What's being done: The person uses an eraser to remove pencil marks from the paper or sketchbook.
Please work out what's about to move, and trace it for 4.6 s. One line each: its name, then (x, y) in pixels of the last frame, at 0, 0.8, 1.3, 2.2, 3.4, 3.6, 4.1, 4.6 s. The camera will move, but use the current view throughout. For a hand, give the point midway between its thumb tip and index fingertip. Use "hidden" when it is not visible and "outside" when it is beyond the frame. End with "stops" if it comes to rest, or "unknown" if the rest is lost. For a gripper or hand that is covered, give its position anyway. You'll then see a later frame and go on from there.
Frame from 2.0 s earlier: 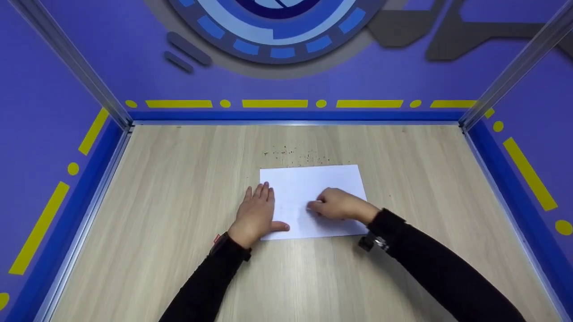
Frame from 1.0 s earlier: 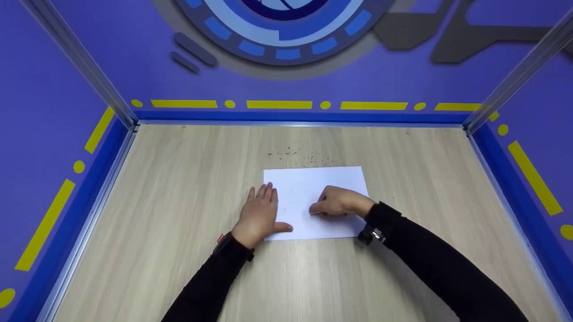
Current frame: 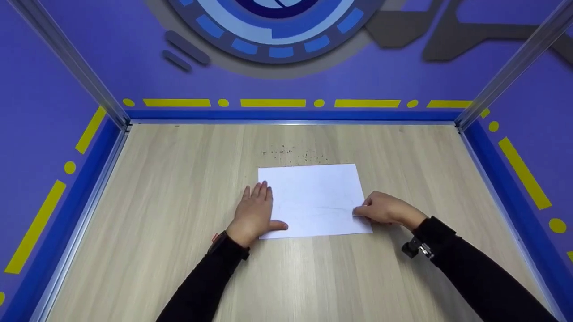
small white eraser: (355, 214) (296, 207) (291, 211) (331, 209) (354, 210) (354, 211) (310, 214) (295, 215)
right hand: (366, 219) (306, 213) (301, 213) (342, 211) (367, 214) (367, 213) (322, 218) (306, 219)

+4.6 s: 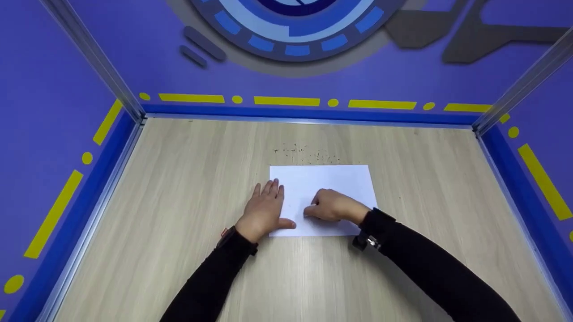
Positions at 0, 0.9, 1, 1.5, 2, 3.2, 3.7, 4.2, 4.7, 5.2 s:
small white eraser: (305, 215) (366, 216) (366, 216) (359, 214) (309, 218) (365, 215) (369, 214) (365, 216) (324, 215) (299, 219)
right hand: (316, 219) (377, 219) (379, 219) (370, 219) (320, 223) (377, 219) (380, 218) (377, 220) (334, 221) (309, 223)

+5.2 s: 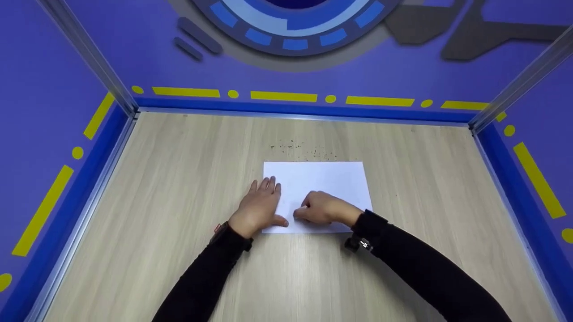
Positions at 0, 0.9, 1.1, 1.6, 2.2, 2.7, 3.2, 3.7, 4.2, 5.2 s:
small white eraser: (295, 216) (333, 214) (349, 214) (354, 213) (305, 215) (310, 218) (335, 216) (320, 217) (299, 222) (338, 219)
right hand: (306, 221) (345, 218) (359, 217) (364, 218) (317, 221) (321, 221) (347, 218) (332, 221) (311, 225) (350, 221)

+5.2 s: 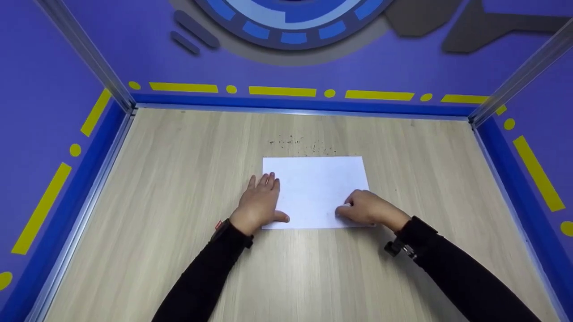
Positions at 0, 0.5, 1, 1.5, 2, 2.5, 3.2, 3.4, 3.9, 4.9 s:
small white eraser: (338, 214) (309, 205) (291, 196) (292, 196) (299, 209) (306, 221) (309, 198) (296, 197) (293, 194) (339, 196)
right hand: (350, 216) (320, 210) (300, 202) (302, 201) (310, 212) (319, 224) (317, 206) (305, 204) (303, 200) (351, 199)

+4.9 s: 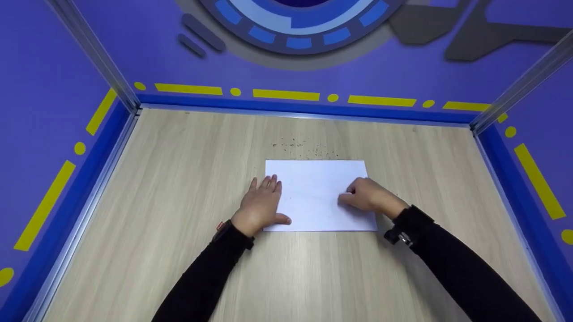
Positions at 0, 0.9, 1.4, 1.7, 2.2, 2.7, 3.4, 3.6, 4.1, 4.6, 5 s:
small white eraser: (340, 199) (327, 192) (296, 196) (298, 195) (327, 197) (354, 198) (347, 189) (323, 186) (289, 189) (304, 189) (325, 190)
right hand: (352, 203) (338, 198) (305, 201) (310, 202) (337, 203) (365, 205) (357, 195) (333, 194) (299, 195) (315, 193) (337, 193)

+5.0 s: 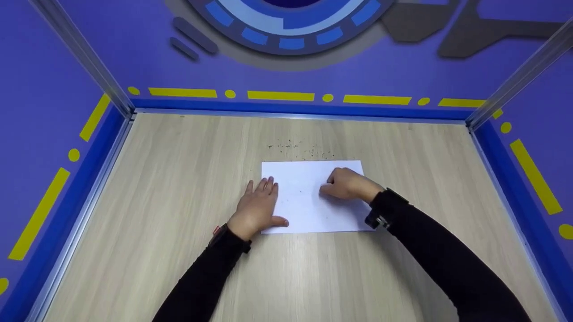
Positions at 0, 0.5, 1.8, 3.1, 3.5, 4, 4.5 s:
small white eraser: (321, 191) (348, 192) (288, 194) (353, 195) (350, 193) (310, 204) (295, 211)
right hand: (334, 194) (360, 195) (300, 199) (364, 198) (362, 198) (320, 210) (304, 216)

